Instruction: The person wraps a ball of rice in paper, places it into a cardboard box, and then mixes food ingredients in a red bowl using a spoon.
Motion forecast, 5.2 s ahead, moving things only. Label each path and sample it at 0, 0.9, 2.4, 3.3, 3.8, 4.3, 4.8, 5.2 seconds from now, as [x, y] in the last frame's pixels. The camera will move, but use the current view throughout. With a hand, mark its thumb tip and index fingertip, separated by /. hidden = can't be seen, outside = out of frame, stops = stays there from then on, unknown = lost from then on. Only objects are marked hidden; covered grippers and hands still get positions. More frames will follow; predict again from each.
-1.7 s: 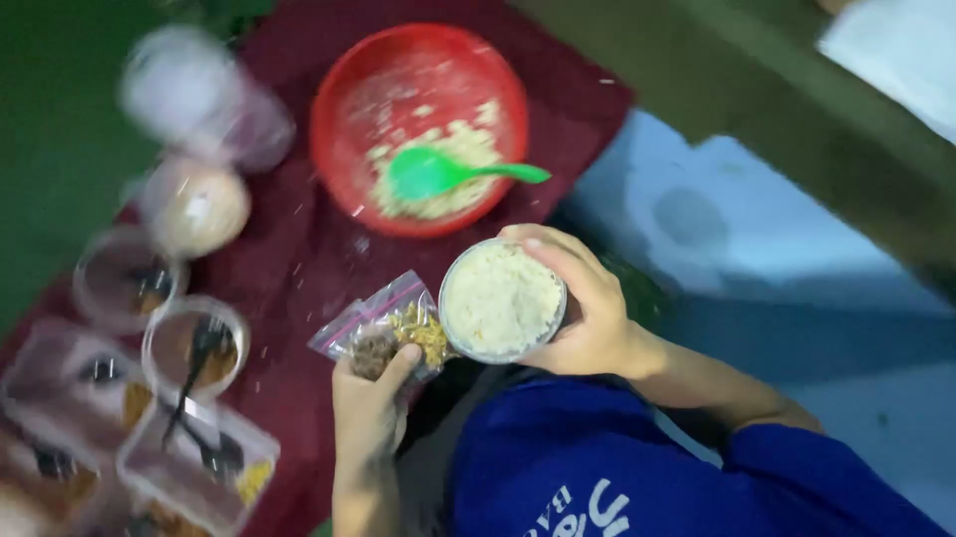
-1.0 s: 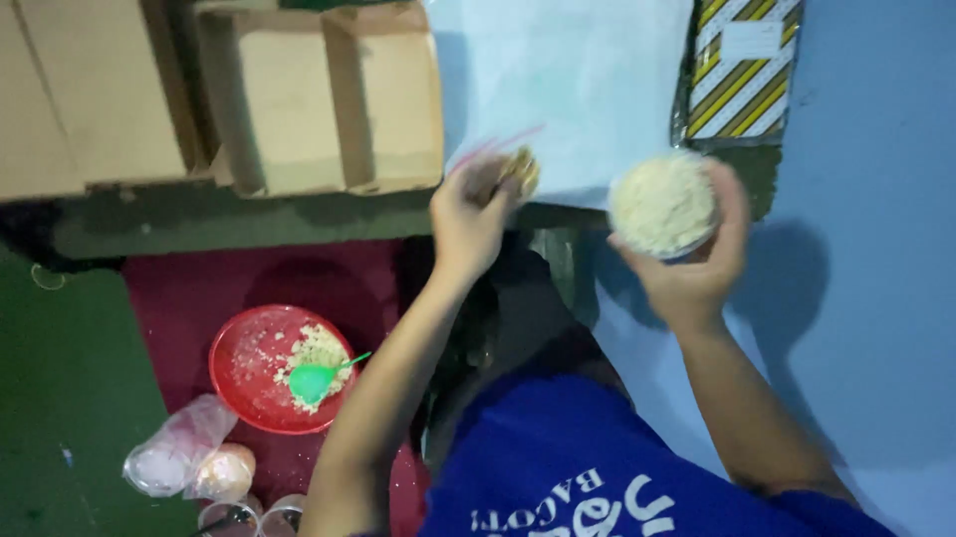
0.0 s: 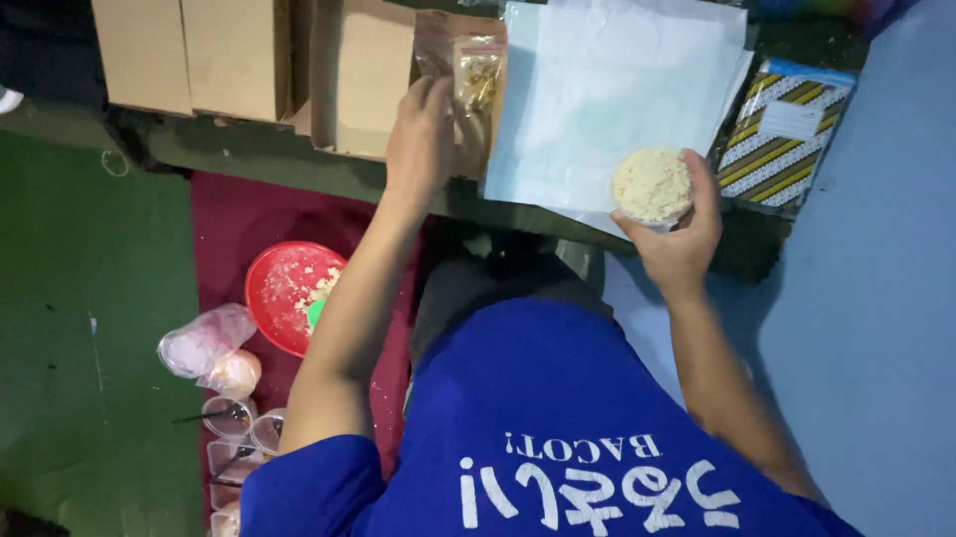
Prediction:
clear plastic cup: [654, 191] [574, 222] [658, 153] [600, 132] stops
ball of rice: [653, 185] [575, 219] [650, 152] [600, 132] stops
left hand: [447, 120]/[449, 81] [456, 115]/[465, 115] [536, 217]/[533, 195] [591, 184]/[571, 105] [590, 181]/[590, 100] [579, 179]/[586, 99] stops
right hand: [619, 211]/[684, 157] [540, 237]/[610, 200] [678, 162]/[677, 132] [604, 156]/[643, 94] [569, 174]/[599, 113] [564, 173]/[594, 114] [573, 171]/[604, 115] [573, 170]/[606, 112]

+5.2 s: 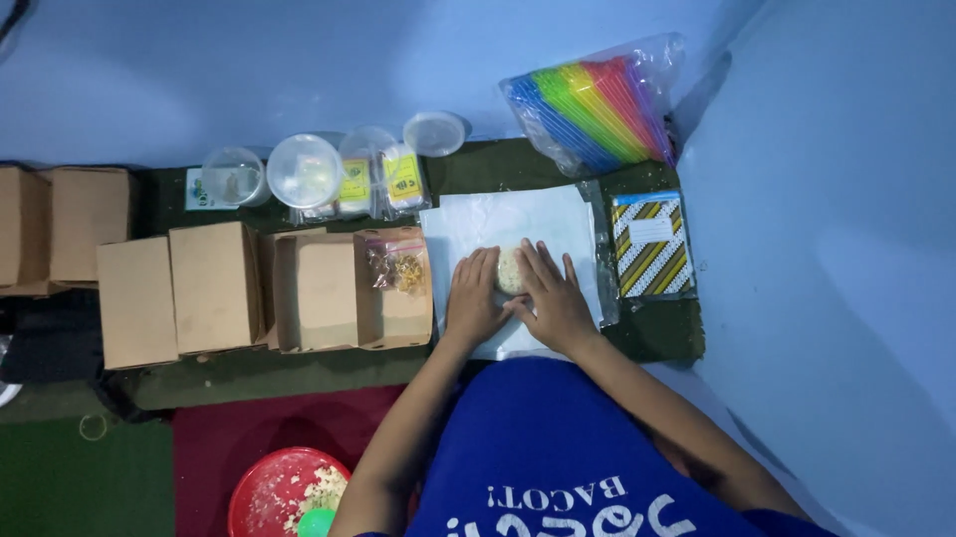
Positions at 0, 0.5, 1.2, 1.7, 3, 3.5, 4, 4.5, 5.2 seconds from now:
right hand: [505, 302]/[513, 254] [504, 306]/[516, 256] [501, 303]/[509, 255] [510, 304]/[516, 256] [506, 303]/[511, 255] [504, 303]/[509, 256] [525, 282]/[527, 245] [517, 277]/[526, 250] [514, 276]/[523, 251]

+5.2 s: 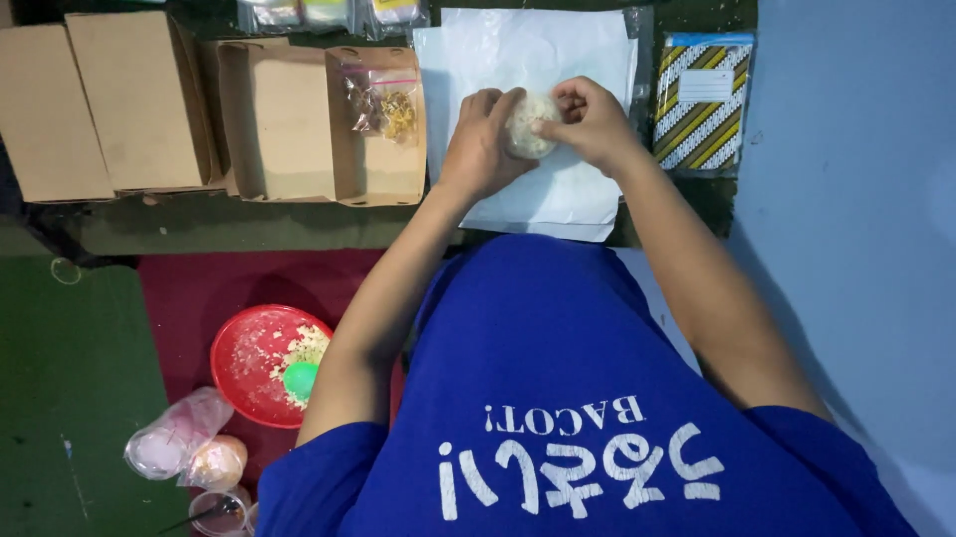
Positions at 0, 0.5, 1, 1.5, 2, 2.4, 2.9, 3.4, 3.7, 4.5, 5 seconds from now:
clear plastic cup: [532, 125] [535, 120] [708, 92] [737, 108] stops
white wrapping paper sheet: [535, 98] [535, 98] [535, 98] [534, 125] [537, 122] [534, 115] [525, 123] [530, 111] [541, 113] [537, 124] [550, 123]
left hand: [534, 167]/[521, 94] [534, 162]/[523, 80] [497, 224]/[511, 172] [497, 183]/[497, 182] [494, 112]/[490, 127] [487, 108]/[484, 123] [488, 54]/[497, 5] [503, 58]/[498, 71] [505, 110]/[511, 119] [533, 95]/[528, 76] [533, 148]/[523, 91]
right hand: [535, 130]/[548, 99] [560, 91]/[555, 93] [716, 112]/[710, 124] [558, 227]/[583, 166] [591, 121]/[590, 122] [585, 127]/[594, 104] [535, 161]/[535, 126] [540, 160]/[535, 127] [563, 131]/[559, 125] [567, 129]/[555, 134] [574, 142]/[578, 148]

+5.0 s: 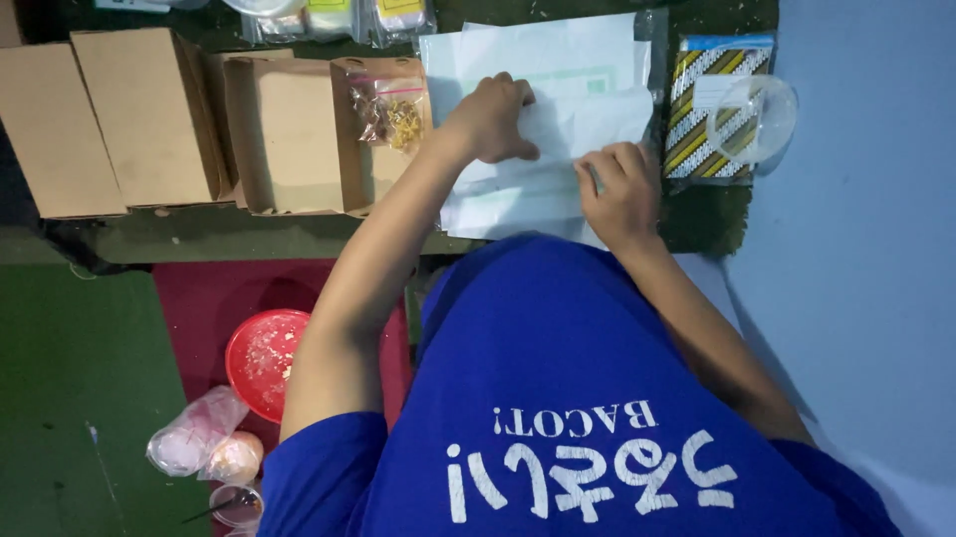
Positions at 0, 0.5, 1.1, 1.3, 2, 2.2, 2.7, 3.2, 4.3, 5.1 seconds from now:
white wrapping paper sheet: [556, 137] [553, 121] [555, 67] [558, 57] [528, 128] [530, 128] [553, 61] [551, 67] [525, 160] [500, 213]
left hand: [539, 160]/[528, 100] [546, 152]/[517, 119] [534, 150]/[512, 147] [546, 176]/[529, 178] [510, 16]/[492, 54] outside [537, 167]/[526, 160] [524, 151]/[518, 167] [535, 169]/[516, 154] [461, 93]/[461, 104]
right hand: [580, 158]/[584, 164] [561, 155]/[561, 138] [548, 88]/[561, 68] [558, 80]/[570, 63] [540, 152]/[541, 108] [542, 150]/[541, 111] [558, 90]/[566, 66] [552, 95]/[561, 74] [536, 161]/[536, 149] [504, 232]/[512, 230]

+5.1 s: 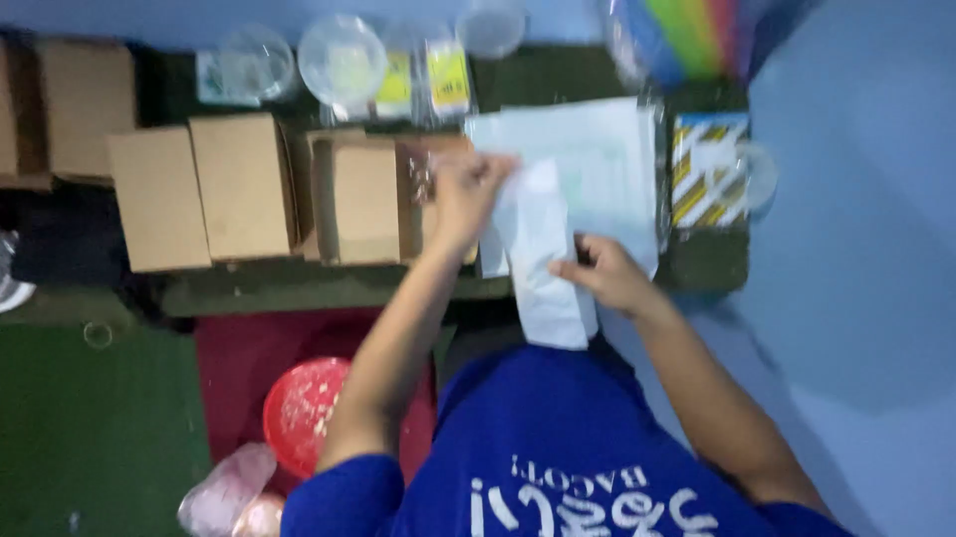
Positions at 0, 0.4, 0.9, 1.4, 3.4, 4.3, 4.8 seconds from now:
white wrapping paper sheet: [542, 251] [558, 219] [575, 187] [557, 201] [628, 159] [553, 172] [586, 161]
left hand: [509, 154]/[507, 163] [552, 198]/[551, 200] [564, 263]/[550, 258] [562, 145]/[557, 147] unknown
right hand: [547, 266]/[554, 265] [567, 223]/[563, 207] [593, 170]/[589, 171] [566, 208]/[563, 195] [636, 165]/[637, 143] [604, 139]/[641, 79] [578, 167]/[587, 162]

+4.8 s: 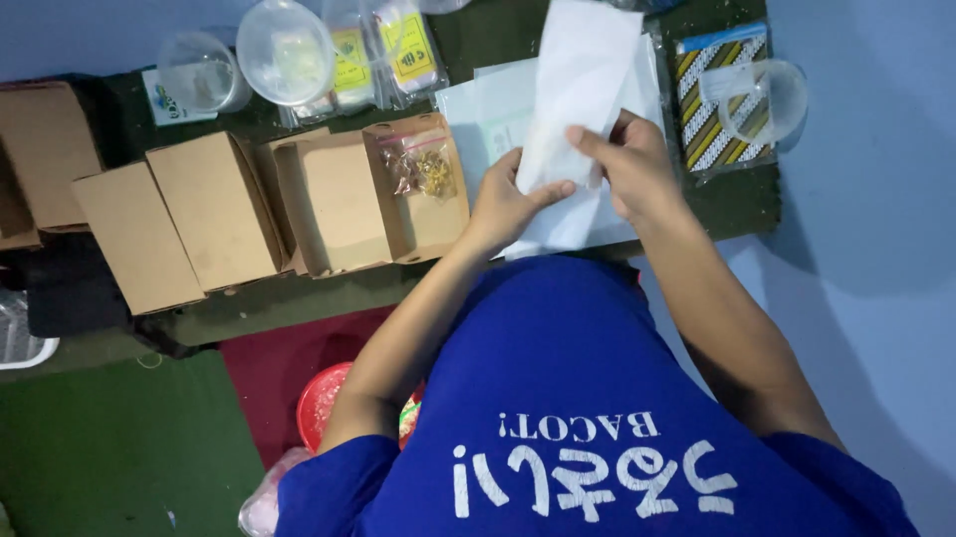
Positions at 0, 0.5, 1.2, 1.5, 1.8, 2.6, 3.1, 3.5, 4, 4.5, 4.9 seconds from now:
white wrapping paper sheet: [575, 119] [588, 124] [558, 163] [563, 188] [551, 187] [547, 178] [554, 185] [546, 190] [551, 206] [563, 200] [574, 145]
left hand: [570, 185]/[545, 160] [543, 187]/[537, 163] [567, 205]/[551, 178] [567, 225]/[552, 204] [559, 224]/[547, 204] [559, 198]/[539, 183] [488, 101]/[499, 90] [518, 121]/[512, 115] [546, 172]/[576, 166] [539, 129]/[559, 124] [553, 151]/[539, 101]
right hand: [567, 128]/[578, 119] [587, 129]/[594, 112] [565, 182]/[570, 148] [600, 139]/[608, 124] [594, 145]/[602, 116] [555, 218]/[562, 188] [566, 224]/[566, 180] [563, 226]/[562, 183] [568, 219]/[574, 152] [580, 223]/[579, 166] [588, 167]/[594, 129]

